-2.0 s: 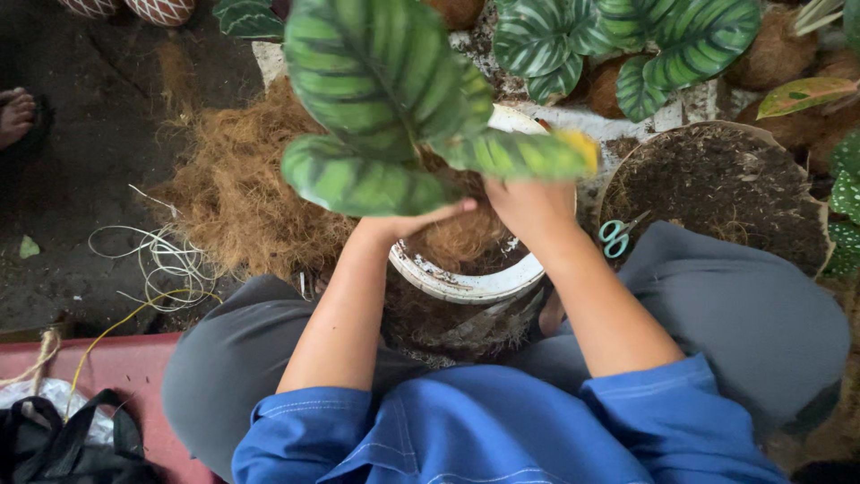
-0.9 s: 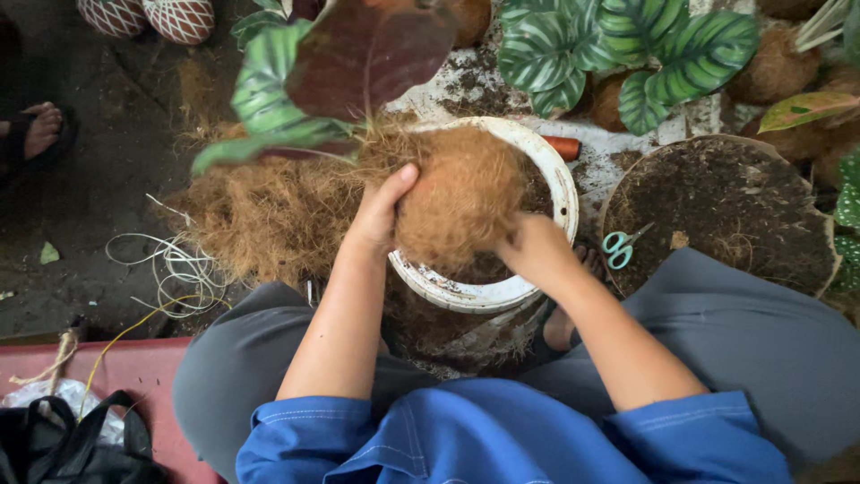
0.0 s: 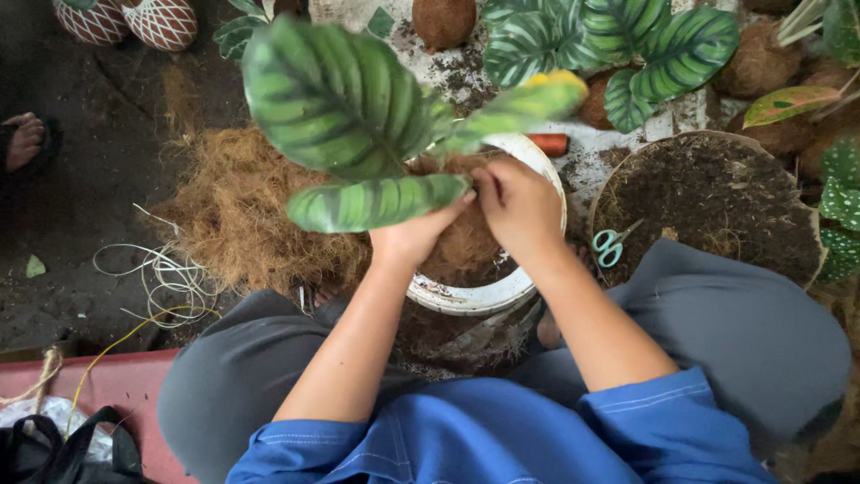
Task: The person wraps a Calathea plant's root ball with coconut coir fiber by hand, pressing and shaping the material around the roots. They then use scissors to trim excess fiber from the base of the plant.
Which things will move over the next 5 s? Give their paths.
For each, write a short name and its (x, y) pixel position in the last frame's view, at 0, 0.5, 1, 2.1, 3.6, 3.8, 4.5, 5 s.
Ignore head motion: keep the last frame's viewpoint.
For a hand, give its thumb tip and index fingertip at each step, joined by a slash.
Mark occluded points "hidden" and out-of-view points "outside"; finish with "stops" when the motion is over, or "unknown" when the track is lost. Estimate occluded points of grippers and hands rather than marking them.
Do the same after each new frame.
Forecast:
Calathea plant with coir-wrapped root ball: (450, 212) (449, 222) (442, 190) (443, 235) (450, 205) (423, 183) (444, 229) (446, 233)
left hand: (469, 202)/(456, 179) (469, 224)/(462, 178) (421, 173)/(402, 160) (417, 242)/(453, 175) (443, 195)/(428, 180) (385, 172)/(386, 160) (389, 213)/(421, 194) (419, 231)/(431, 190)
right hand: (482, 178)/(482, 172) (479, 176)/(483, 174) (452, 269)/(460, 280) (510, 207)/(509, 214) (470, 223)/(471, 237) (466, 251)/(469, 276) (500, 234)/(504, 218) (504, 187)/(515, 213)

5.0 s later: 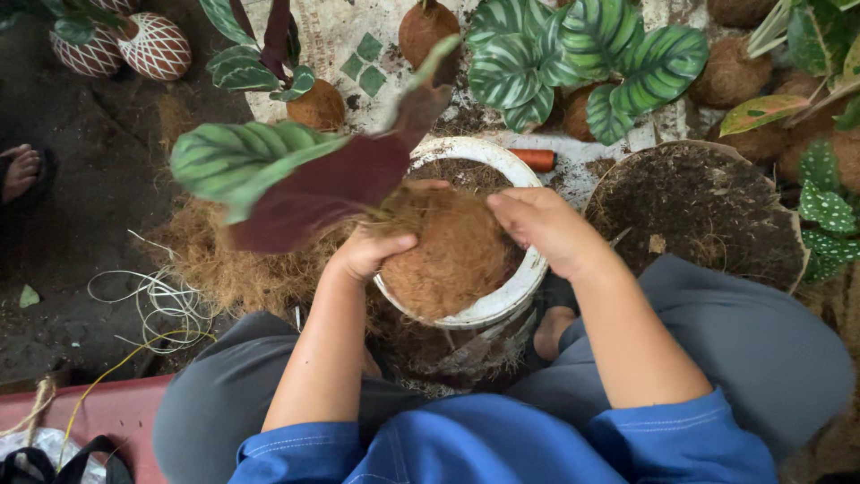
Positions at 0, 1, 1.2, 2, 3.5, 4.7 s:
Calathea plant with coir-wrapped root ball: (437, 245) (448, 237) (436, 228) (409, 187) (433, 238) (426, 210)
left hand: (409, 244)/(421, 201) (449, 228)/(425, 179) (446, 215)/(409, 169) (368, 180)/(373, 152) (443, 228)/(437, 201) (368, 193)/(405, 177)
right hand: (493, 197)/(505, 223) (463, 199)/(465, 198) (459, 219)/(472, 224) (443, 279)/(469, 303) (445, 219)/(447, 201) (480, 196)/(482, 174)

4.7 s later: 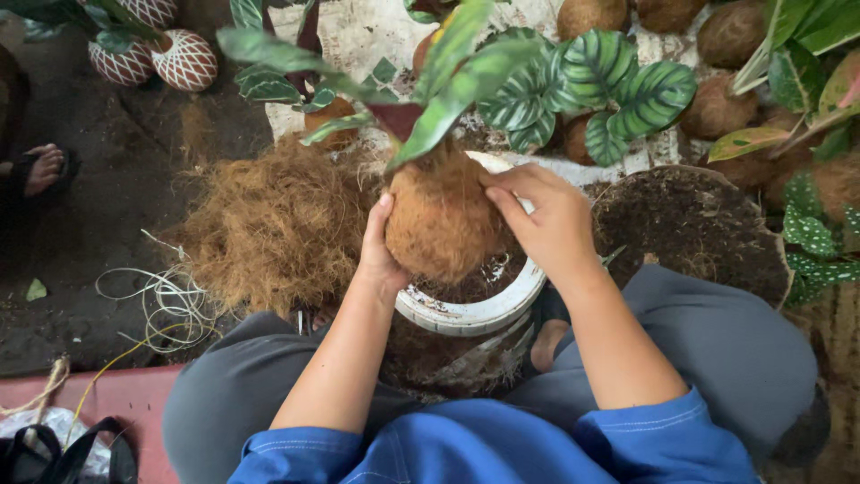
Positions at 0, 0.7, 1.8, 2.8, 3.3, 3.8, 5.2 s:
Calathea plant with coir-wrapped root ball: (439, 215) (448, 233) (468, 235) (475, 241) (478, 240) (473, 254) (467, 220)
left hand: (385, 196)/(419, 184) (391, 200)/(425, 192) (396, 200)/(429, 185) (408, 206)/(431, 193) (415, 194)/(443, 190) (413, 204)/(437, 196) (402, 196)/(419, 182)
right hand: (493, 203)/(495, 183) (507, 183)/(484, 176) (510, 183)/(482, 177) (518, 192)/(493, 194) (521, 199)/(498, 197) (503, 205)/(481, 194) (522, 186)/(488, 183)

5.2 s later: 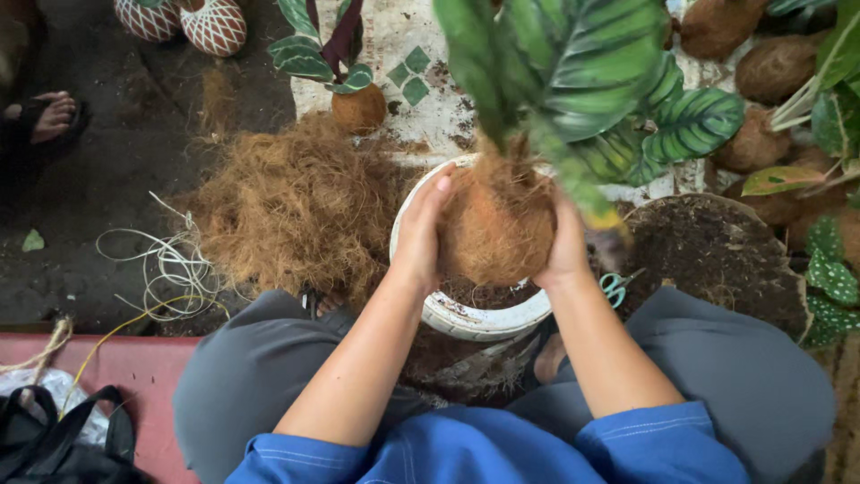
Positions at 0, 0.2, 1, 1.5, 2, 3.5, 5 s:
Calathea plant with coir-wrapped root ball: (497, 219) (492, 236) (481, 220) (495, 216) (500, 216) (488, 211) (506, 224)
left hand: (437, 186)/(453, 173) (429, 191)/(454, 186) (415, 171)/(452, 173) (496, 243)/(454, 172) (500, 262)/(464, 171) (433, 206)/(457, 185) (462, 210)/(463, 177)
right hand: (556, 191)/(520, 183) (533, 201)/(508, 190) (466, 277)/(497, 182) (500, 241)/(523, 174) (510, 269)/(531, 174) (511, 269)/(548, 167) (589, 177)/(532, 168)

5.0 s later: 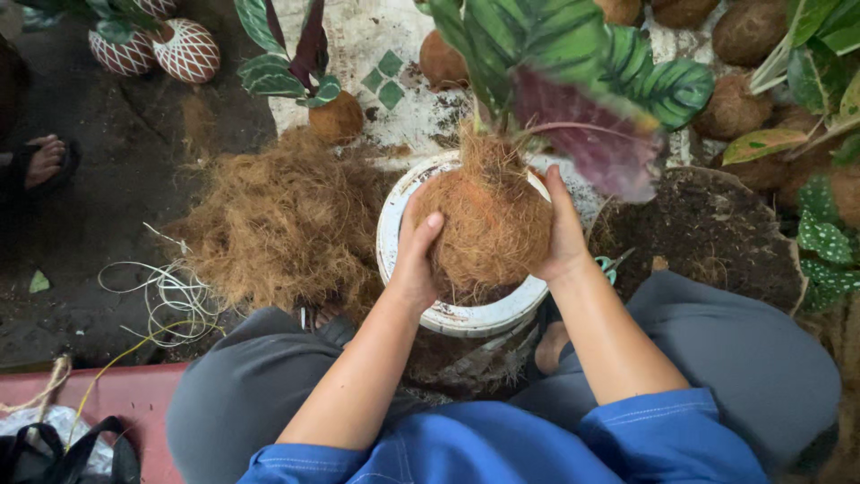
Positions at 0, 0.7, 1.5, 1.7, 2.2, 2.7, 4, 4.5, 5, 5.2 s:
Calathea plant with coir-wrapped root ball: (482, 222) (461, 226) (466, 232) (466, 224) (467, 220) (455, 214) (418, 190) (421, 190) (424, 195) (451, 215)
left hand: (433, 214)/(437, 181) (378, 197)/(414, 173) (343, 209)/(371, 180) (392, 216)/(413, 186) (375, 217)/(387, 184) (374, 209)/(405, 177) (350, 192)/(387, 170) (349, 189)/(392, 168) (347, 184)/(393, 166) (386, 190)/(424, 179)
right hand: (557, 166)/(504, 164) (525, 184)/(478, 178) (508, 182)/(470, 178) (506, 179)/(465, 172) (523, 181)/(480, 173) (515, 182)/(484, 172) (488, 369)/(479, 360) (432, 388)/(445, 381) (515, 291)/(520, 285) (541, 212)/(536, 199)

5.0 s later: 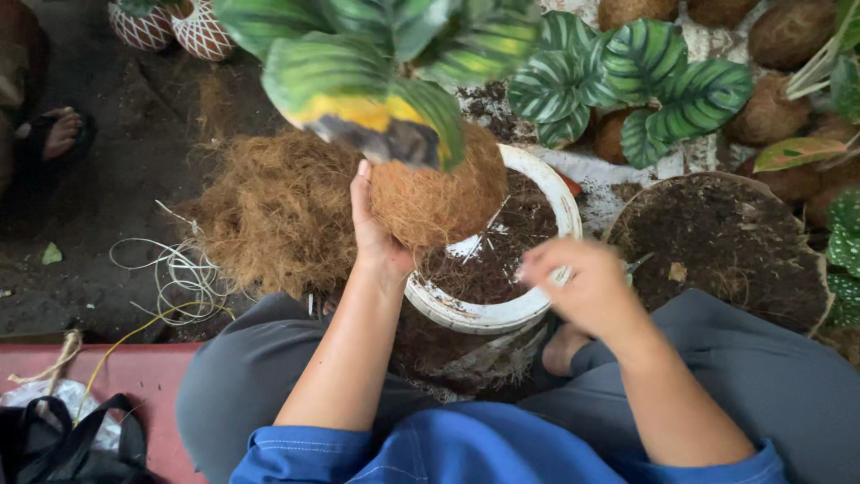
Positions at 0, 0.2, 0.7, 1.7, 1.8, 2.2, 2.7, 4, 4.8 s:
Calathea plant with coir-wrapped root ball: (437, 181) (463, 204) (522, 214) (453, 261) (451, 268) (454, 268) (429, 220) (451, 251) (424, 189)
left hand: (358, 166)/(406, 150) (398, 174)/(437, 166) (456, 209)/(446, 186) (371, 195)/(366, 164) (364, 199)/(363, 168) (368, 206)/(368, 170) (377, 212)/(386, 171) (410, 235)/(441, 180) (380, 163)/(401, 171)
right hand: (525, 285)/(530, 279) (557, 206)/(552, 192) (579, 169)/(525, 166) (546, 231)/(549, 227) (561, 215)/(567, 204) (598, 190)/(612, 188) (613, 206)/(623, 204) (551, 169)/(556, 189) (472, 254)/(475, 255)

